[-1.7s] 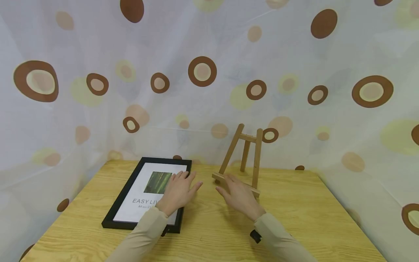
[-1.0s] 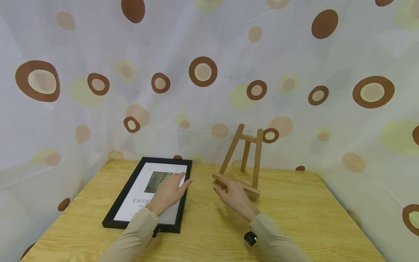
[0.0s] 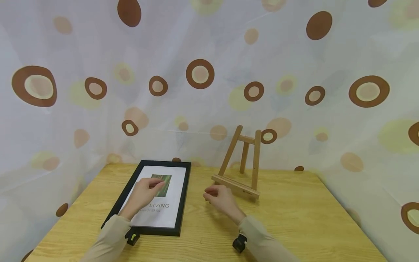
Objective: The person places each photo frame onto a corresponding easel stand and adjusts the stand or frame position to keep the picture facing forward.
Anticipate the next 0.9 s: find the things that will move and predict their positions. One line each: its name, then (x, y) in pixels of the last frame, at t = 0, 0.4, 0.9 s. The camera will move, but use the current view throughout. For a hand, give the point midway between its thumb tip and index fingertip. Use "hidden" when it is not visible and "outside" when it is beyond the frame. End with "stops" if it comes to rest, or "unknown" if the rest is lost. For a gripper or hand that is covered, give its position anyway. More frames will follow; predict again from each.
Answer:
left hand: (170, 180) (160, 184) (145, 189)
right hand: (209, 190) (202, 197) (196, 202)

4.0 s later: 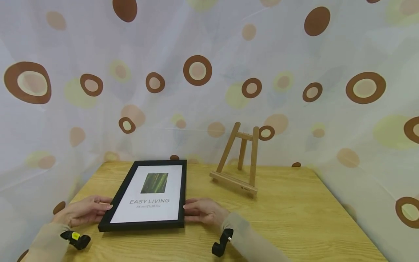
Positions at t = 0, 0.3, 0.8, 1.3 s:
black photo frame: (149, 194) (152, 188) (157, 178) (160, 168)
left hand: (122, 200) (121, 198) (127, 193) (131, 188)
right hand: (191, 202) (192, 202) (198, 196) (200, 189)

